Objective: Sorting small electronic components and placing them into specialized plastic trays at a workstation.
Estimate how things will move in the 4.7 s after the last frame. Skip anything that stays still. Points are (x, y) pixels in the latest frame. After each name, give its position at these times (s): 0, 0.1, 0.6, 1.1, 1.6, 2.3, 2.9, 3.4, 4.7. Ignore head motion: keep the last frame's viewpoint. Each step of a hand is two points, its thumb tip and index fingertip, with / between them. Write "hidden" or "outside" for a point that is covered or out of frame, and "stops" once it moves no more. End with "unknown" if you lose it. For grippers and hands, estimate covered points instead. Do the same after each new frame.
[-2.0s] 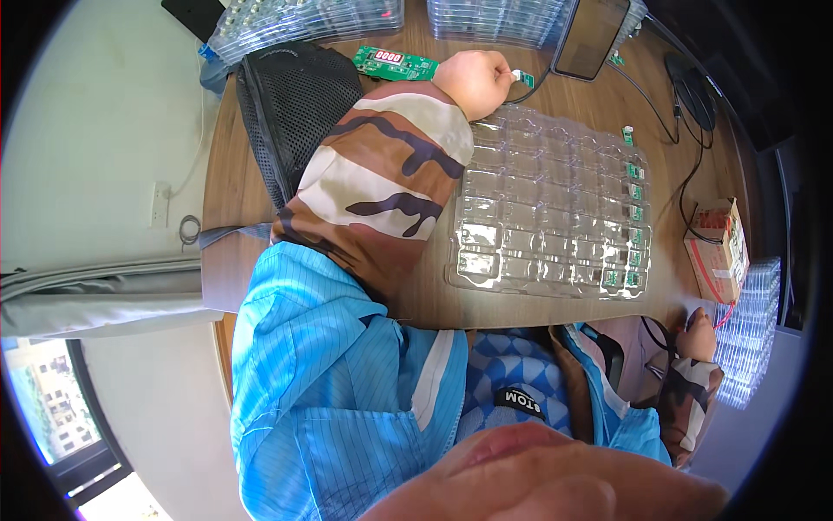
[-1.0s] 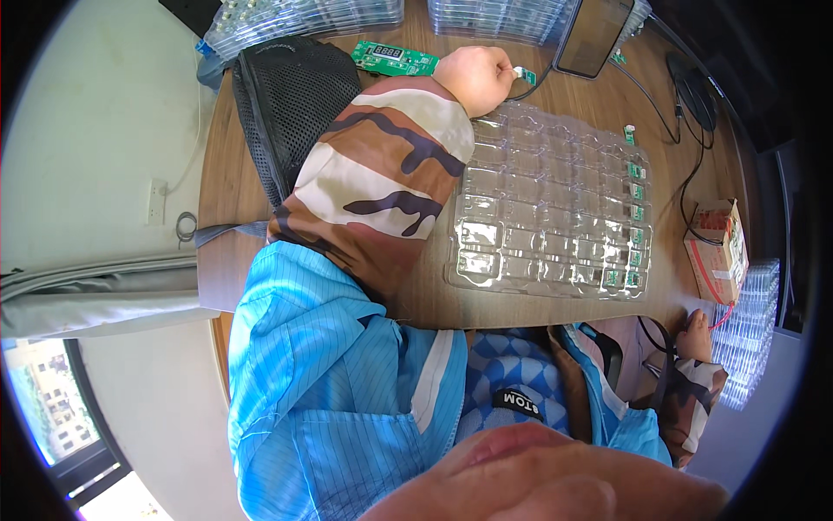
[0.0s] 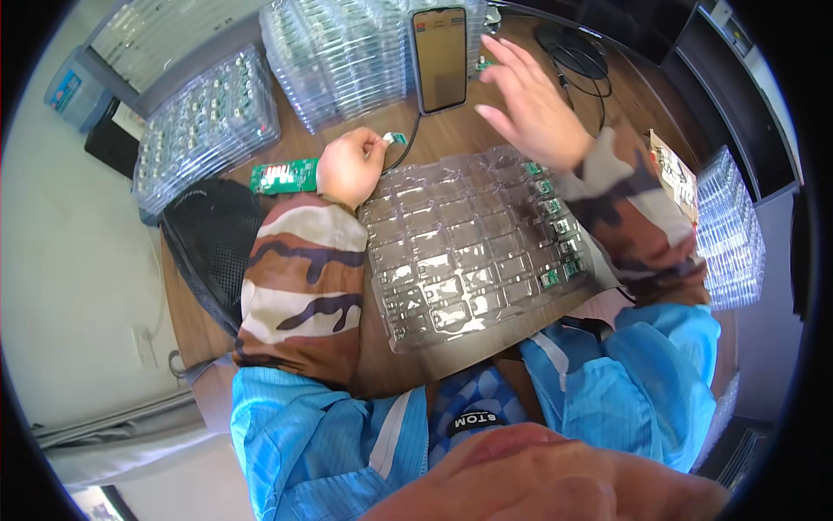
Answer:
small green circuit board: hidden hidden hidden (520, 141) (462, 123) (698, 176) (739, 216) (742, 221) hidden
small green circuit board: (398, 138) (393, 140) (385, 145) (395, 139) (374, 140) (341, 135) (334, 134) (336, 133) (348, 129)
white test cable connector: (388, 138) (382, 139) (375, 145) (385, 139) (363, 141) (333, 140) (328, 137) (330, 136) (341, 134)
left hand: (382, 142)/(373, 144) (380, 142)/(371, 144) (378, 149)/(371, 152) (378, 143)/(371, 146) (364, 142)/(358, 145) (334, 138)/(330, 146) (327, 136)/(322, 146) (329, 135)/(325, 145) (337, 138)/(333, 142)
right hand: (485, 109)/(489, 80) (459, 92)/(468, 64) (460, 79)/(469, 53) (515, 128)/(525, 120) (491, 134)/(490, 118) (724, 210)/(726, 202) (746, 228)/(750, 235) (753, 234)/(754, 238) (773, 230)/(773, 234)

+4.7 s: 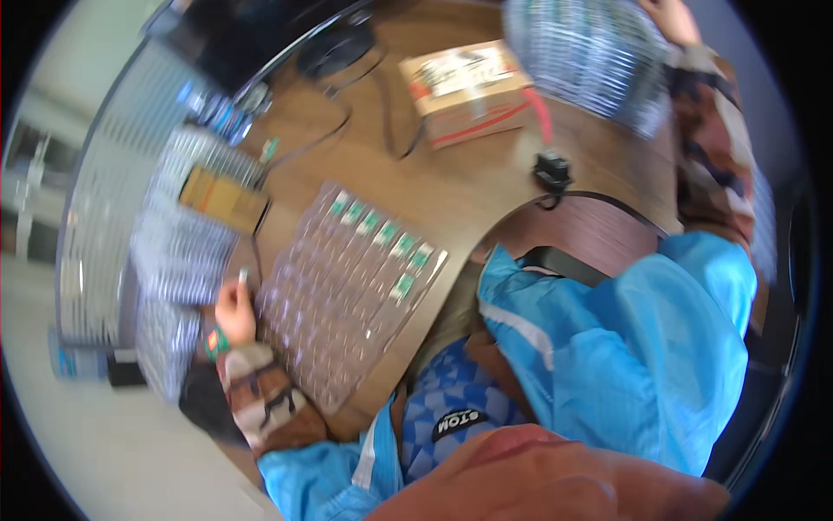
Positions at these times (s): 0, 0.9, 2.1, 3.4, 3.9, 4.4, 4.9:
left hand: (241, 285)/(243, 288) (256, 278)/(257, 282) (255, 282)/(255, 286) (253, 283)/(255, 286) (255, 284)/(256, 287) (255, 284)/(256, 287) (255, 276)/(255, 279)
right hand: outside (365, 177)/(352, 166) (373, 215)/(349, 184) unknown

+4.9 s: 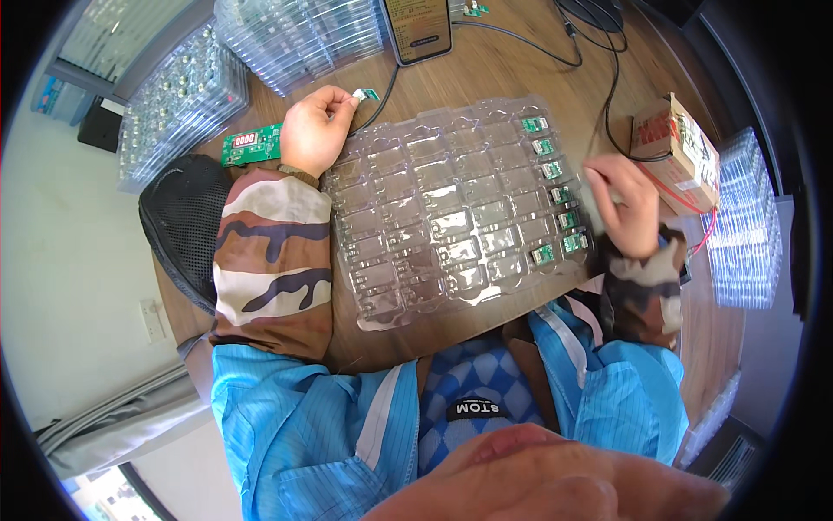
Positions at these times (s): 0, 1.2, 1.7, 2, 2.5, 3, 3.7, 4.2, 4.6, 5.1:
small green circuit board: (370, 94) (374, 85) (377, 81) (368, 82) (464, 70) (487, 86) stops
small green circuit board: (535, 125) (535, 125) (535, 125) (535, 125) (535, 125) (535, 125) (456, 72) (369, 69) stops
white test cable connector: (359, 95) (366, 82) (371, 81) (365, 80) (363, 81) (356, 83) (367, 82) stops
left hand: (356, 100)/(350, 104) (363, 87)/(357, 90) (368, 87)/(362, 88) (363, 85)/(355, 87) (358, 86)/(349, 87) (356, 86)/(348, 89) (365, 86)/(357, 89) stops
right hand: (601, 173)/(600, 165) (675, 251)/(683, 226) (387, 85)/(381, 61) (376, 78)/(384, 77) (466, 64)/(481, 57) (549, 114)/(549, 104) (465, 74)/(456, 66) (375, 71)/(376, 69) stops

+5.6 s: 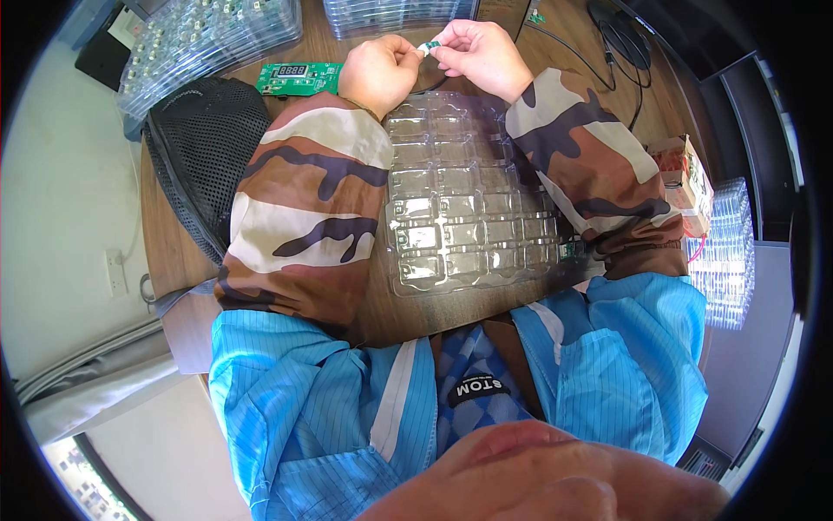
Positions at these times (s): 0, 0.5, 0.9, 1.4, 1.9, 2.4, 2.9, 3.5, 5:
left hand: (422, 54)/(411, 58) (422, 52)/(411, 53) (407, 54)/(396, 56) (404, 56)/(396, 60) (405, 59)/(397, 61) (405, 59)/(398, 60) (410, 59)/(401, 59) (420, 58)/(409, 60) (419, 62)/(409, 66)
right hand: (433, 52)/(433, 50) (516, 85)/(518, 70) (663, 263)/(669, 248) (653, 267)/(657, 260) (653, 269)/(657, 255) (656, 269)/(657, 256) (653, 271)/(656, 257) (578, 96)/(584, 67) (526, 93)/(539, 84)

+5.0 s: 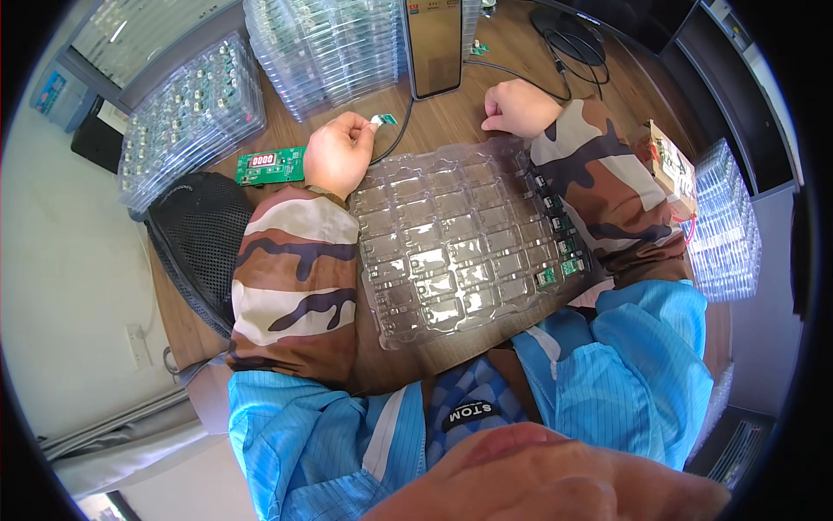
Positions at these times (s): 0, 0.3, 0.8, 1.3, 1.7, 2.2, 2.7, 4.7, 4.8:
small green circuit board: hidden hidden (559, 198) (672, 262) (755, 251) hidden hidden hidden hidden
small green circuit board: (387, 119) (387, 119) (377, 118) (329, 120) (328, 113) (315, 124) (352, 112) (363, 118) (363, 118)
white test cable connector: (376, 121) (376, 121) (365, 121) (321, 125) (321, 119) (307, 129) (343, 114) (353, 118) (353, 118)
left hand: (373, 125)/(366, 130) (374, 126)/(365, 131) (361, 124)/(355, 129) (319, 124)/(315, 134) (318, 118)/(315, 127) (311, 124)/(307, 134) (339, 118)/(334, 121) (349, 124)/(341, 128) unknown
right hand: (484, 126)/(495, 113) (495, 114)/(496, 107) (572, 212)/(567, 195) (679, 273)/(681, 265) (755, 252)/(756, 246) (743, 246)/(748, 246) (745, 228)/(747, 219) (552, 191)/(551, 182) (552, 191)/(551, 181)

